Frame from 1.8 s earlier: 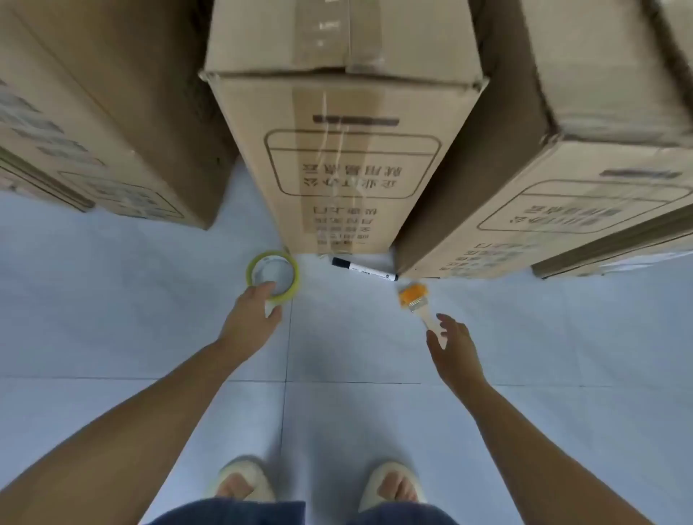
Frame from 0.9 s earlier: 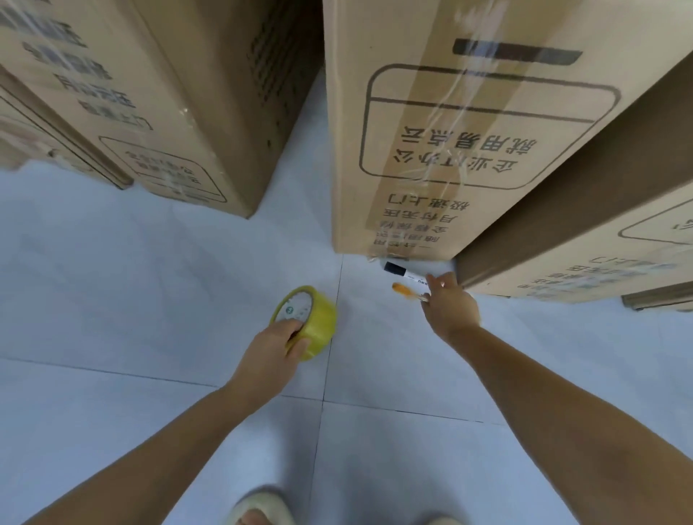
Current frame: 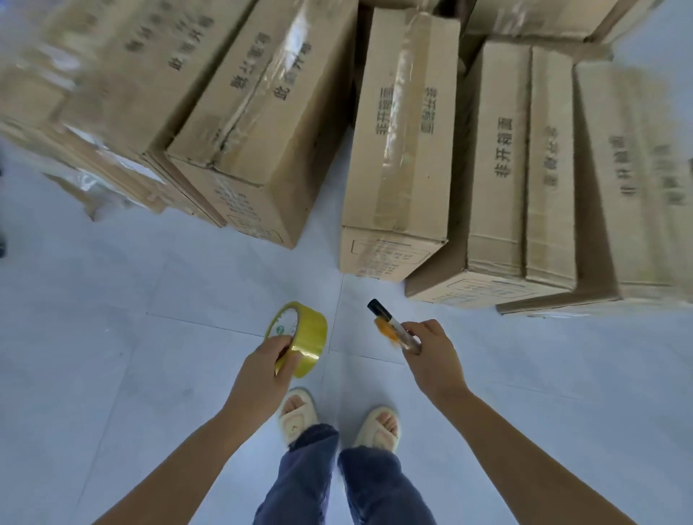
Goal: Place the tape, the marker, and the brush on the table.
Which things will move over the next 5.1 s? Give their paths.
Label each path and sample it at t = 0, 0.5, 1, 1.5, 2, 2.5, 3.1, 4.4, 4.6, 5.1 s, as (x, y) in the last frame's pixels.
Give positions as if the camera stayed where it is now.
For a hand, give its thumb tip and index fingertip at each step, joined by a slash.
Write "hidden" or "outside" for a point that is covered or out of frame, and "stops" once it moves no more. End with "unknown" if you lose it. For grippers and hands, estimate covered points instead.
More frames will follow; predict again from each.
yellow tape roll: (297, 339) outside hidden hidden hidden hidden hidden hidden hidden hidden
white marker with black cap: (394, 325) (344, 436) hidden hidden hidden hidden hidden hidden hidden hidden
brush with orange bristles and wooden handle: (393, 333) (368, 482) hidden hidden hidden hidden hidden hidden hidden hidden
left hand: (295, 350)/(295, 349) outside unknown
right hand: (406, 340)/(398, 329) (372, 483)/(347, 461) unknown

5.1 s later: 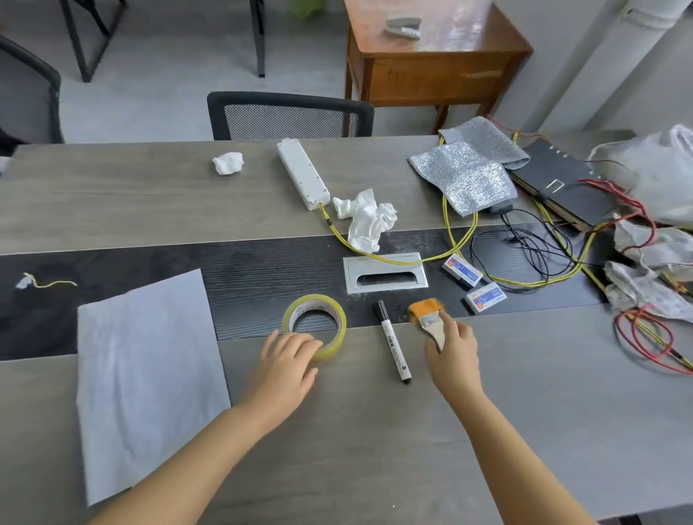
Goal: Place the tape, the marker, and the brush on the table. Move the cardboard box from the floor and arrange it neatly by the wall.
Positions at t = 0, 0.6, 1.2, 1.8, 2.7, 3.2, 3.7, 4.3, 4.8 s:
left hand: (308, 374)/(316, 349) outside unknown
right hand: (432, 340)/(440, 314) (354, 511)/(340, 442) outside unknown

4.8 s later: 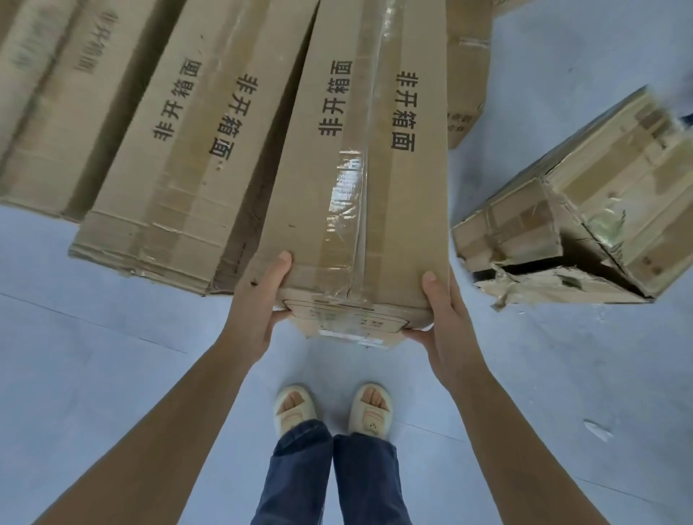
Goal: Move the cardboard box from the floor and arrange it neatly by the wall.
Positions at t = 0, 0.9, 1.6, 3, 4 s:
long taped cardboard box with white labels: (366, 152) hidden hidden hidden outside

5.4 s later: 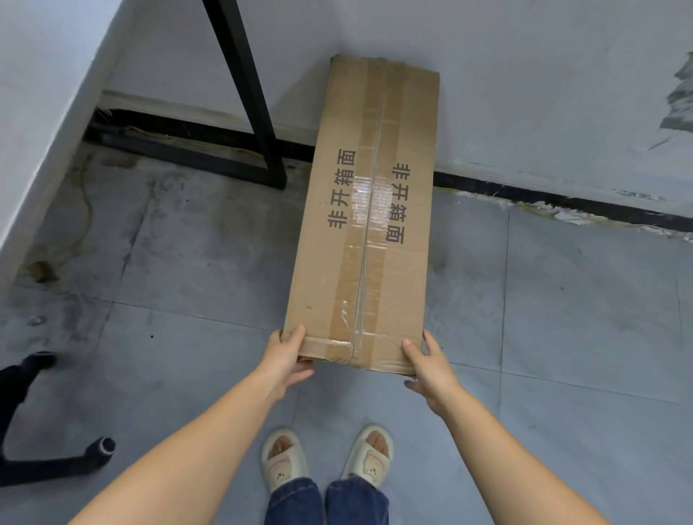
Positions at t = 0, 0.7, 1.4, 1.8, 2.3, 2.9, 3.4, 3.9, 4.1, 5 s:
long taped cardboard box with white labels: (368, 211) (351, 210) (351, 210) (351, 210) (351, 210) hidden hidden hidden hidden hidden

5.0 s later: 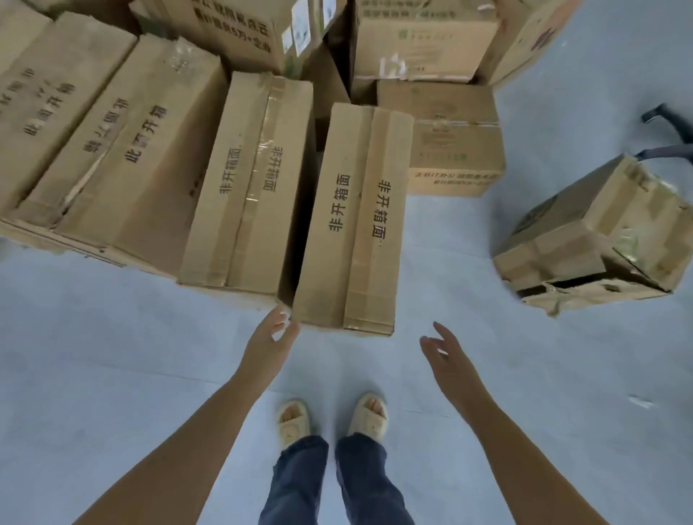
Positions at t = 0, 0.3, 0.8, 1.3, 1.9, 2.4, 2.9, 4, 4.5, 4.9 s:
long taped cardboard box: (357, 217) (355, 215) (360, 211) (377, 212) (319, 37) hidden hidden hidden hidden hidden
left hand: (299, 319)/(286, 302) (304, 307)/(301, 302) (321, 291)/(312, 284) (300, 293)/(300, 285) unknown
right hand: (420, 333)/(429, 319) (387, 312)/(404, 303) (395, 291)/(396, 278) (465, 294)/(461, 267) outside unknown

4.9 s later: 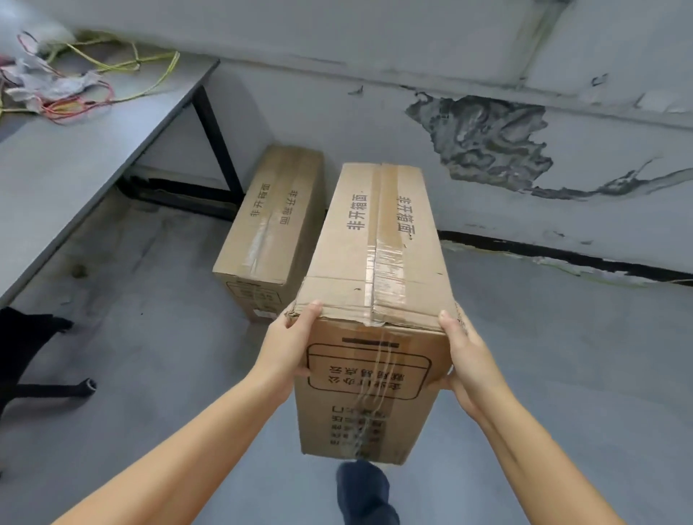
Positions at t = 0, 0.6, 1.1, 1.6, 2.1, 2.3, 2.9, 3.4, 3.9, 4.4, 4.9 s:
long taped cardboard box: (376, 281) (349, 258) (341, 232) (341, 237) (341, 237) (341, 237) (341, 237) (341, 237) hidden hidden hidden
left hand: (317, 300)/(319, 298) (309, 297)/(308, 287) (294, 278)/(300, 279) (290, 279)/(284, 283) (280, 252)/(291, 238) (268, 287)/(276, 261) (262, 243)/(289, 212) outside unknown
right hand: (439, 311)/(439, 294) (377, 302)/(382, 290) (353, 281)/(361, 270) (353, 282)/(365, 272) (400, 247)/(399, 217) (461, 298)/(462, 253) (479, 464)/(546, 434) unknown

